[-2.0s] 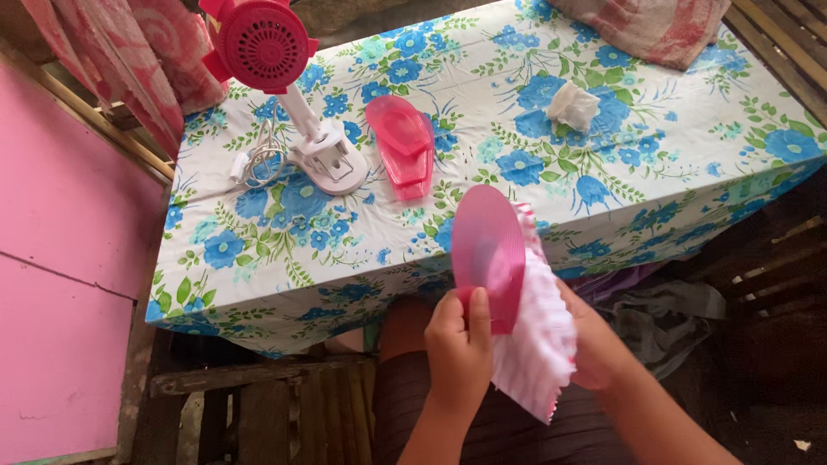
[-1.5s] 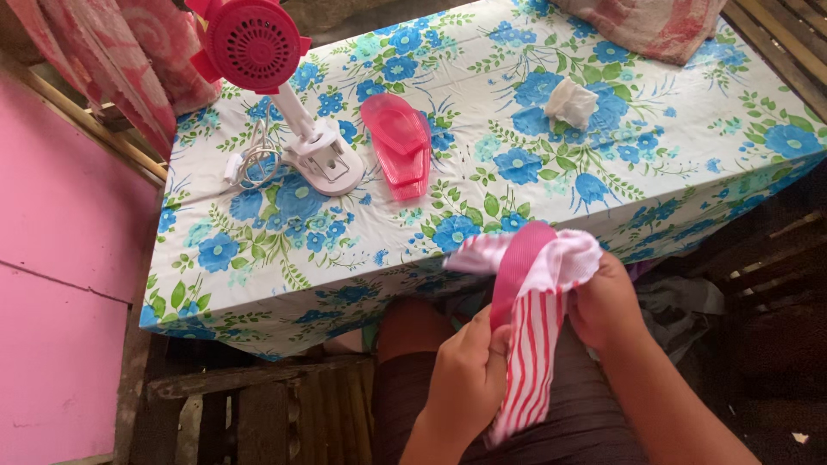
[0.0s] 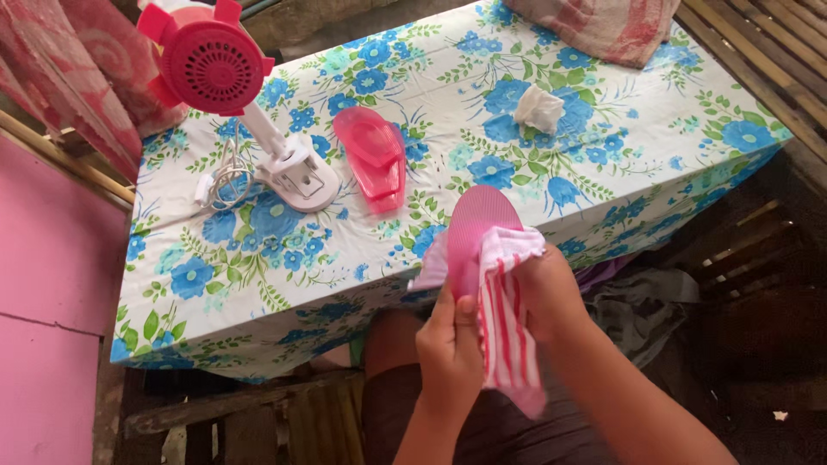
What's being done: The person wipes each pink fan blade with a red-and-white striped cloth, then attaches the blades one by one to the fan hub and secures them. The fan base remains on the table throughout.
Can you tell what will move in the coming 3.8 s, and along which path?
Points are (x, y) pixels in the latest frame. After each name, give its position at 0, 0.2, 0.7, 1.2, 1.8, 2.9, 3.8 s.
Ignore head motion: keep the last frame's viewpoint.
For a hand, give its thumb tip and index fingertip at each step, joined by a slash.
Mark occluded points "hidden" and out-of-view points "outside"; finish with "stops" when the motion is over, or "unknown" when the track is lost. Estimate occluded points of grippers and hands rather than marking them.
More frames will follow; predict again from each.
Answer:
translucent pink fan blade: (478, 235) (469, 233) (518, 204) (523, 216) (504, 256) (505, 340) (515, 392)
red-and-white striped cloth: (507, 310) (490, 344) (505, 340) (507, 326) (496, 342) (507, 331) (520, 328)
left hand: (466, 295)/(459, 263) (445, 291)/(440, 262) (455, 318)/(482, 304) (479, 334)/(486, 317) (467, 293)/(469, 282) (484, 288)/(493, 283) (502, 315)/(503, 307)
right hand: (498, 250)/(489, 251) (484, 321)/(475, 288) (568, 271)/(537, 258) (539, 293)/(527, 278) (520, 346)/(503, 343) (514, 316)/(513, 310) (513, 312)/(505, 311)

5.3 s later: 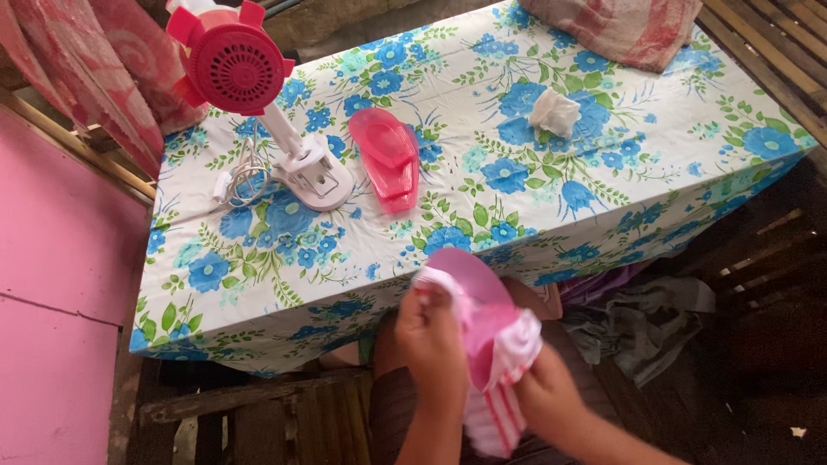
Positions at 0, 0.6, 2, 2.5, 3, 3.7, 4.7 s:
translucent pink fan blade: (481, 304) (493, 292) (531, 272) (504, 273) (491, 264) (511, 306) (495, 311)
red-and-white striped cloth: (504, 362) (496, 355) (544, 336) (530, 340) (514, 321) (523, 354) (473, 327)
left hand: (437, 290)/(449, 288) (470, 272)/(460, 263) (517, 336)/(513, 333) (484, 332)/(488, 327) (480, 321)/(491, 318) (507, 327)/(502, 326) (471, 277)/(456, 258)
right hand: (511, 363)/(500, 348) (519, 347)/(512, 354) (550, 286)/(535, 285) (525, 344)/(517, 298) (512, 330)/(507, 310) (530, 292)/(516, 302) (513, 337)/(513, 346)

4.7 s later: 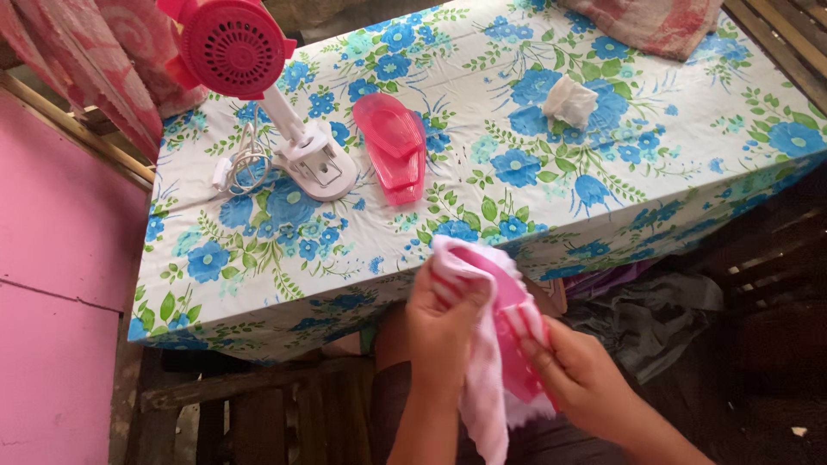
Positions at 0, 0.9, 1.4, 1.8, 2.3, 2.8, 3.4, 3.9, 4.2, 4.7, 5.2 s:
translucent pink fan blade: (507, 316) (476, 85) (408, 105) (431, 128) (457, 88) (532, 173) (587, 288) (650, 252) (599, 214) (554, 226) (569, 233)
red-and-white striped cloth: (488, 342) (534, 137) (522, 78) (454, 206) stops
pink and white clip fan: (265, 94) (265, 94) (265, 94) (265, 94) (279, 113) (442, 385) (500, 428) outside outside (481, 460) (480, 453)
left hand: (482, 282)/(467, 261) (478, 106)/(475, 100) (395, 93)/(402, 98) (375, 142)/(350, 140) (284, 116)/(252, 93) (464, 358)/(450, 328) (506, 440)/(421, 334) outside/(502, 387) outside/(501, 366) (517, 459)/(503, 362) outside/(405, 353)
right hand: (524, 343)/(523, 353) (541, 155)/(530, 125) (542, 57)/(557, 41) (446, 127)/(440, 125) (463, 110)/(471, 72) (533, 241)/(545, 181) (561, 361)/(555, 356) (624, 330)/(728, 244) (578, 291)/(649, 176) (549, 309)/(595, 189) (565, 297)/(587, 234)

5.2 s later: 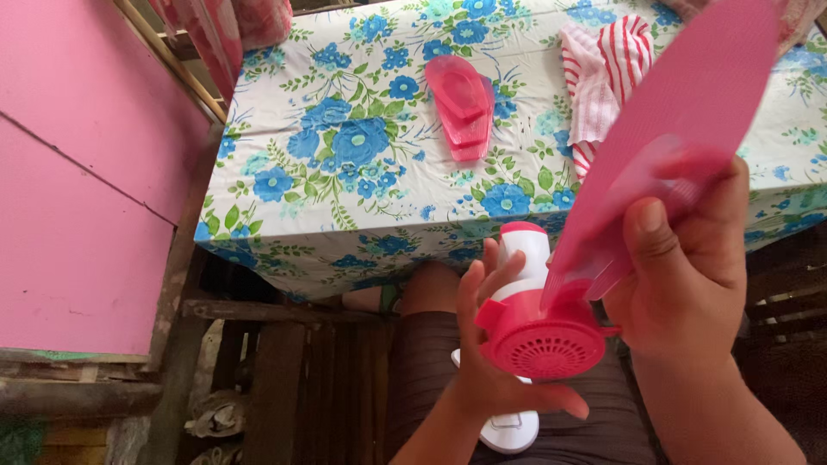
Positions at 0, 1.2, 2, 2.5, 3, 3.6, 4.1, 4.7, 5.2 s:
translucent pink fan blade: (662, 155) (601, 134) (658, 132) (639, 117) (628, 119) (660, 134) (587, 133) (469, 142) (567, 89)
pink and white clip fan: (536, 342) (531, 323) (532, 310) (530, 315) (522, 310) (501, 302) (549, 329) (533, 308) (543, 267)
left hand: (582, 420)/(469, 264) (575, 349)/(508, 245) (558, 336)/(521, 237) (561, 337)/(518, 251) (554, 330)/(511, 245) (474, 296)/(488, 212) (538, 320)/(519, 232) (504, 211)/(505, 219) (421, 112)/(431, 125)
right hand: (646, 212)/(676, 161) (592, 178)/(615, 162) (783, 104)/(652, 52) (699, 88)/(573, 108) (681, 103)/(574, 115) (605, 219)/(590, 214) (595, 221)/(583, 225) (520, 293)/(569, 236) (591, 220)/(602, 197)

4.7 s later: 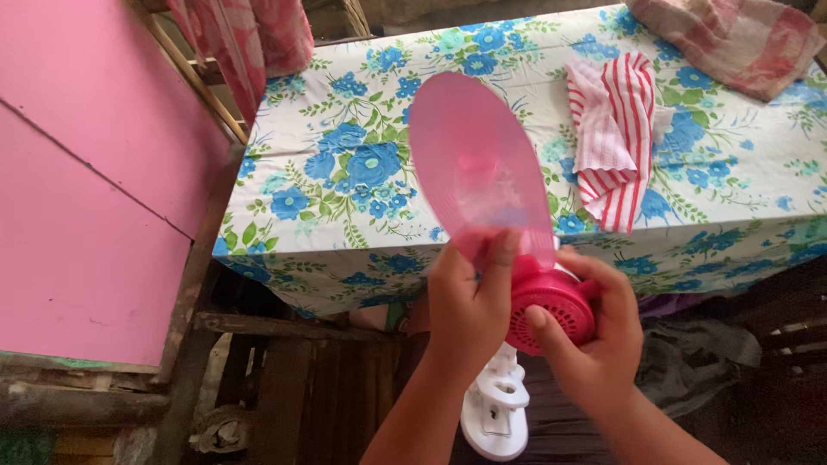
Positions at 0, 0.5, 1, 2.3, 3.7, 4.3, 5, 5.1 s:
translucent pink fan blade: (478, 171) (568, 122) (593, 129) (724, 188) (733, 177) (751, 206) (686, 157) (657, 152)
pink and white clip fan: (536, 325) (547, 286) (557, 282) (559, 306) (570, 310) (573, 324) (553, 313) (551, 318)
translucent pink fan blade: (469, 118) (469, 118) (448, 121) (475, 114) (504, 157) (507, 177) (458, 186) (442, 207)
left hand: (510, 234)/(511, 241) (431, 139)/(440, 150) (464, 139)/(439, 146) (469, 188)/(472, 187) (545, 199)/(555, 211) (542, 212)/(560, 237) (510, 249)/(522, 221) (569, 312)/(560, 244)
right hand: (524, 311)/(570, 258) (591, 243)/(602, 221) (587, 263)/(609, 219) (592, 290)/(589, 246) (594, 281)/(607, 237) (629, 284)/(628, 267) (635, 224)/(630, 223) (621, 227)/(615, 224)

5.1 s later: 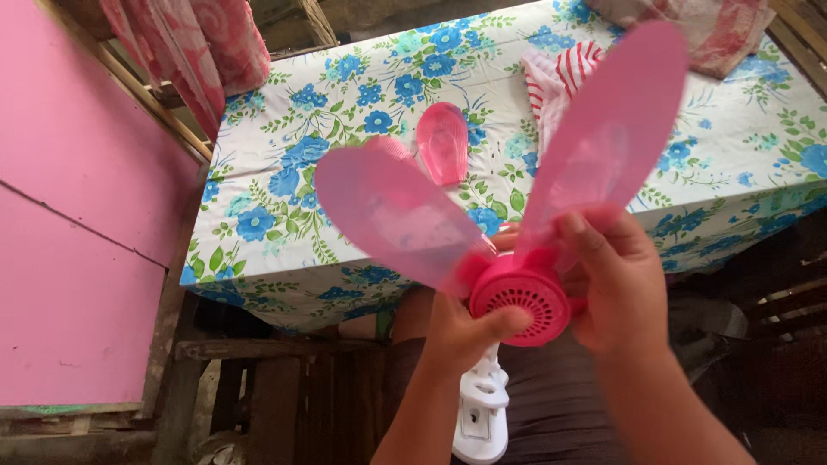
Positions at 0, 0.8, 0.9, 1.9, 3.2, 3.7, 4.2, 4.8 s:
translucent pink fan blade: (605, 145) (579, 137) (576, 137) (620, 119) (711, 369) (611, 349) (663, 362) (651, 356)
pink and white clip fan: (514, 320) (521, 322) (524, 322) (538, 261) (579, 321) (527, 295) (513, 319) (502, 317)
translucent pink fan blade: (398, 217) (396, 245) (397, 249) (464, 154) (767, 228) (678, 224) (680, 212) (666, 205)
translucent pink fan blade: (392, 152) (392, 152) (392, 152) (391, 166) (505, 188) (453, 166) (474, 163) (464, 174)
left hand: (526, 315)/(517, 245) (551, 324)/(529, 248) (550, 324)/(525, 249) (400, 186)/(359, 175) (506, 222)/(523, 216) (475, 213)/(478, 208) (488, 192)/(481, 187) (492, 198)/(479, 190)
right hand: (577, 222)/(572, 219) (567, 219)/(559, 216) (565, 221)/(555, 219) (571, 238)/(581, 205) (547, 343)/(601, 308) (505, 321)/(587, 248) (503, 339)/(542, 269) (490, 332)/(532, 268)

